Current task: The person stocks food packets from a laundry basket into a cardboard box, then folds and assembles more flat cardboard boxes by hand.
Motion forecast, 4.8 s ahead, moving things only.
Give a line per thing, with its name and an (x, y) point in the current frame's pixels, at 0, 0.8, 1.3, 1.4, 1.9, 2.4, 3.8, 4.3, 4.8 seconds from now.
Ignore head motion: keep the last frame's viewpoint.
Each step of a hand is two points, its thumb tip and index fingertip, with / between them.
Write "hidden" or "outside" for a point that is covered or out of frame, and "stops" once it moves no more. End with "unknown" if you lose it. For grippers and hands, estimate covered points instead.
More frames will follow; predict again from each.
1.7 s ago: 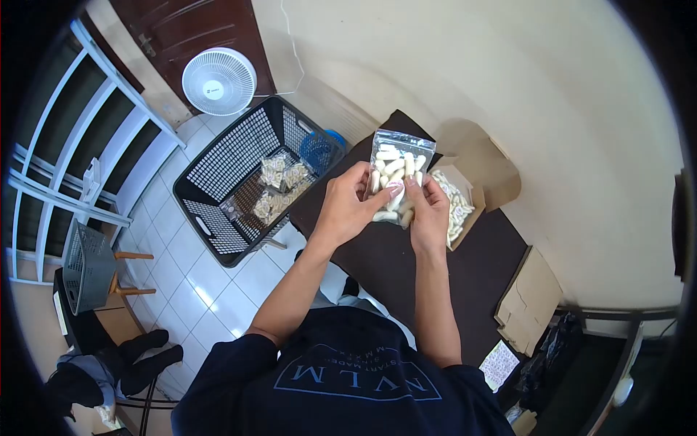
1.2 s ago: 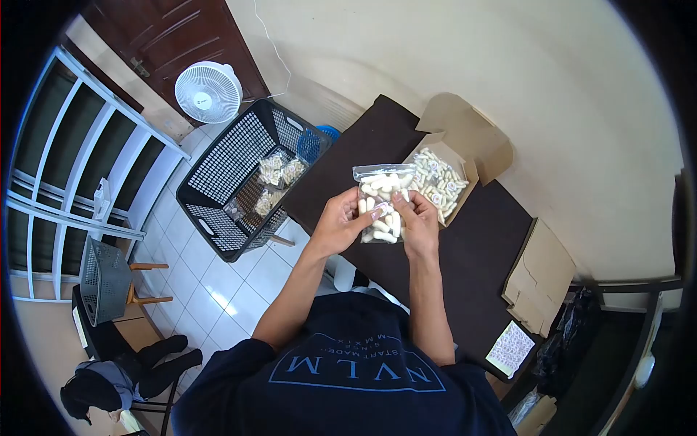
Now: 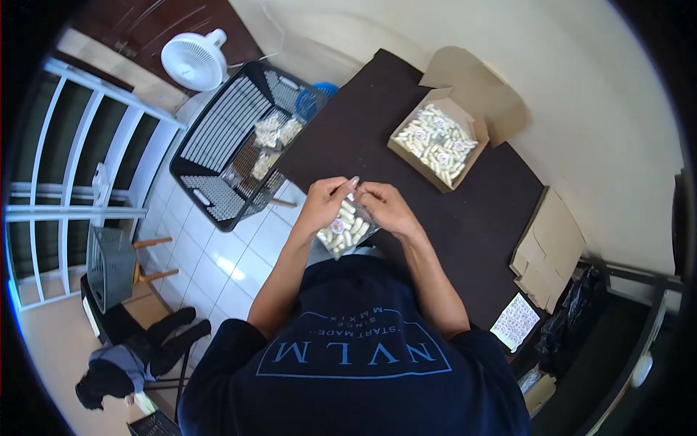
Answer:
clear packet of white snacks: (345, 228) (385, 167) (447, 152) (451, 150) (440, 155) (454, 148) hidden hidden hidden
clear packet of white snacks: hidden hidden hidden hidden hidden hidden hidden (280, 153) (257, 127)
left hand: (353, 184)/(351, 196) (349, 137)/(359, 142) (381, 198)/(383, 203) (373, 193)/(375, 197) (354, 187)/(357, 191) (372, 169)/(373, 173) (263, 169)/(261, 168) (279, 154)/(282, 152) (257, 132)/(257, 130)
right hand: (358, 198)/(357, 205) (388, 192)/(392, 178) (466, 137)/(465, 136) (462, 126)/(461, 126) (434, 123)/(450, 114) (423, 127)/(442, 120) (347, 190)/(354, 198) (347, 187)/(354, 196) (342, 183)/(358, 186)

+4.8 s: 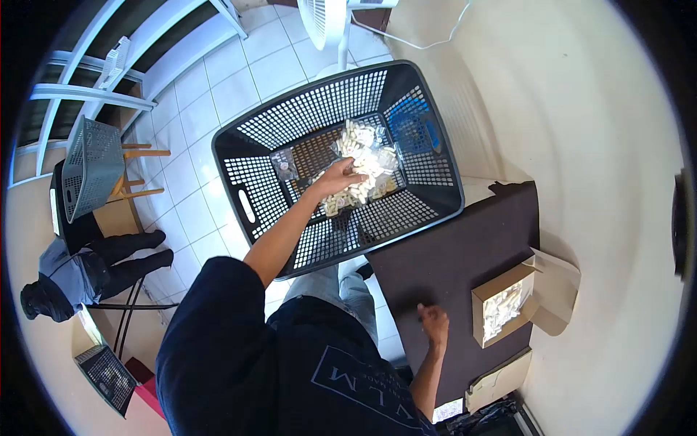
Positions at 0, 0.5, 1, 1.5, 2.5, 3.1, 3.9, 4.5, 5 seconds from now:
clear packet of white snacks: (366, 167) (456, 291) (468, 379) (451, 405) (341, 413) (350, 416) (421, 385) (492, 349) (502, 310)
left hand: (365, 178)/(362, 166) (450, 316)/(459, 293) (465, 398)/(475, 387) (473, 413)/(471, 407) (369, 428)/(359, 424) (377, 435)/(366, 426) (421, 386)/(423, 387) (445, 371)/(440, 368) (497, 334)/(495, 328)
right hand: (420, 305)/(428, 310) (460, 315)/(461, 301) (474, 394)/(477, 388) (453, 419)/(457, 412) (366, 434)/(366, 426) outside/(354, 435) (415, 407)/(420, 401) (519, 356)/(510, 358) (529, 306)/(528, 309)

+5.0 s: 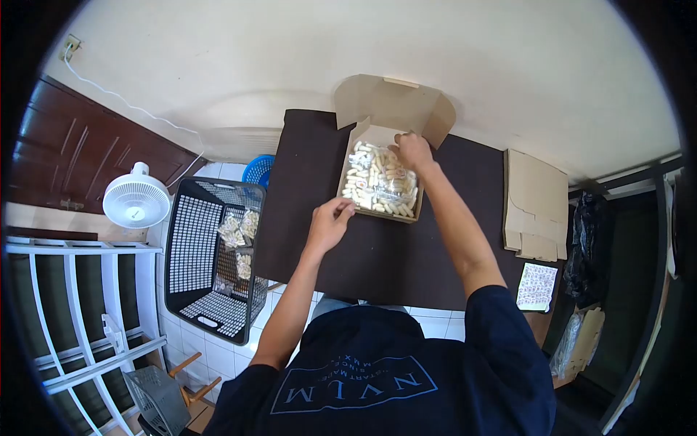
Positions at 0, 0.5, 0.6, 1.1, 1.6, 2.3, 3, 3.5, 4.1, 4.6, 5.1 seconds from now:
assembled cardboard box with lid: (383, 169) (383, 169) (383, 169) (386, 170) (386, 166) (384, 172) (382, 172) (382, 180) stops
left hand: (352, 206)/(352, 204) (382, 162)/(379, 145) (378, 161)/(375, 144) (365, 128)/(359, 132) (365, 134)/(348, 136) (348, 150)/(348, 137) (343, 139)/(338, 139) (344, 160)/(339, 148) (343, 207)/(337, 188) (339, 212)/(335, 193) (346, 214)/(340, 194)
right hand: (390, 147)/(400, 147) (398, 176)/(403, 162) (398, 179)/(403, 164) (447, 139)/(450, 144) (436, 132)/(438, 137) (426, 161)/(427, 153) (423, 165)/(423, 159) (422, 174)/(425, 165) (395, 218)/(396, 201) (393, 219)/(393, 205) (396, 219)/(395, 207)

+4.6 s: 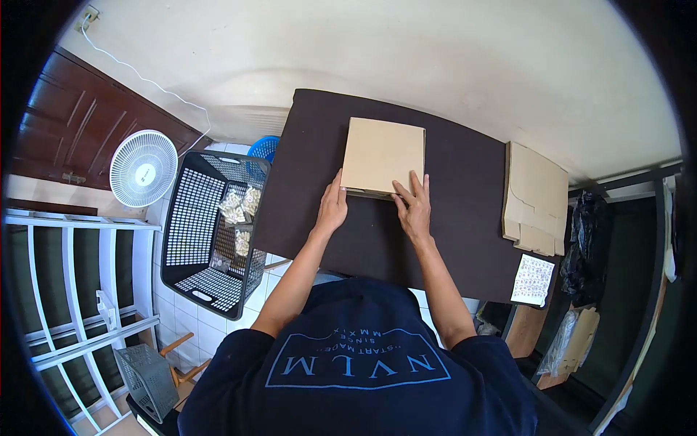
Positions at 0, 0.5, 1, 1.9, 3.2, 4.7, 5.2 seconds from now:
assembled cardboard box with lid: (383, 159) (384, 157) (384, 156) (345, 130) (314, 112) stops
flat cardboard box blank: (536, 197) (536, 197) (536, 197) (536, 197) (532, 201) (523, 209) (404, 215)
left hand: (342, 185)/(339, 167) (350, 187)/(345, 168) (352, 183)/(354, 167) (311, 156)/(309, 152) (379, 199)/(376, 194) (499, 206)/(495, 199) (329, 189)/(329, 189)
right hand: (395, 195)/(396, 182) (398, 195)/(397, 184) (363, 160)/(365, 146) (372, 158)/(383, 147) (556, 246)/(556, 252) (543, 263)/(546, 252) (388, 296)/(385, 296)

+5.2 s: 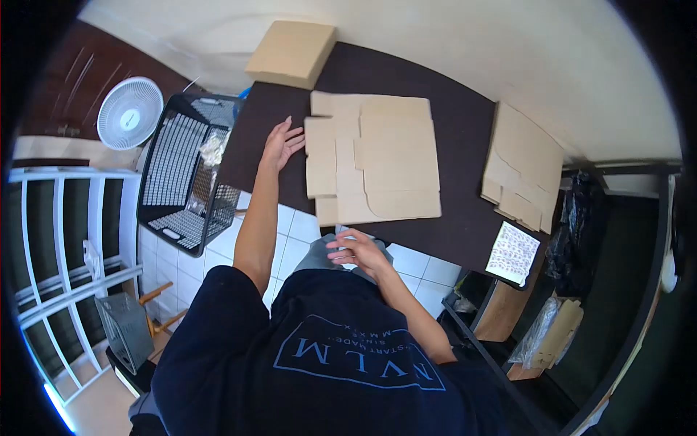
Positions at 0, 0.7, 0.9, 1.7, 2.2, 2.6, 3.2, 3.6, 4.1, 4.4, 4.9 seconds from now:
flat cardboard box blank: (372, 158) (325, 147) (322, 144) (339, 140) (307, 149) (313, 150) (348, 143) (364, 135) (327, 132) (327, 138) (337, 142)
left hand: (291, 122)/(294, 124) (312, 145)/(307, 139) (331, 162)/(335, 153) (341, 129)/(337, 113) (284, 161)/(291, 164) (297, 154)/(301, 149) (373, 138)/(350, 120) (371, 129)/(366, 121) (305, 127)/(297, 125) (306, 135)/(295, 129) (361, 177)/(364, 153)
right hand: (340, 238)/(338, 238) (346, 188)/(356, 172) (334, 175)/(344, 158) (331, 183)/(341, 165) (310, 173)/(327, 154) (289, 189)/(294, 177) (358, 220)/(363, 212) (381, 222)/(374, 224) (384, 187)/(391, 180) (355, 193)/(372, 176) (359, 190)/(381, 177)

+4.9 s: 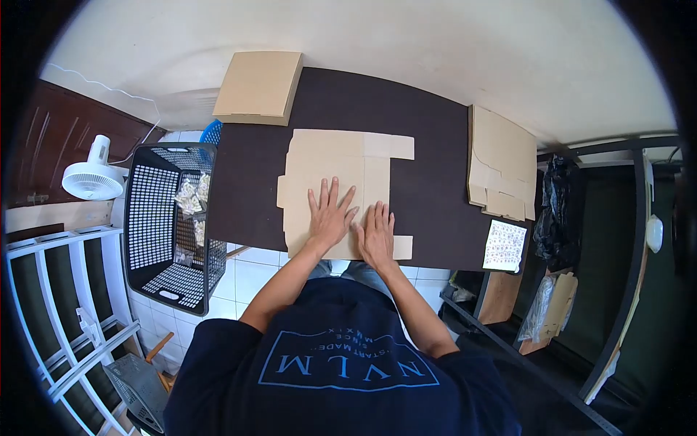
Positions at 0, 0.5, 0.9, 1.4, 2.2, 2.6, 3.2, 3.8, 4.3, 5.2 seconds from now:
flat cardboard box blank: (339, 193) (347, 192) (338, 194) (334, 198) (363, 198) (401, 192) (413, 188) (410, 185) (411, 184) (397, 191)
left hand: (355, 210)/(354, 187) (362, 215)/(354, 186) (361, 215)/(353, 185) (289, 184)/(277, 174) (314, 168)/(310, 162) (420, 244)/(431, 222) (428, 219)/(417, 210) (429, 217)/(412, 201) (428, 217)/(410, 200) (421, 187)/(410, 172)

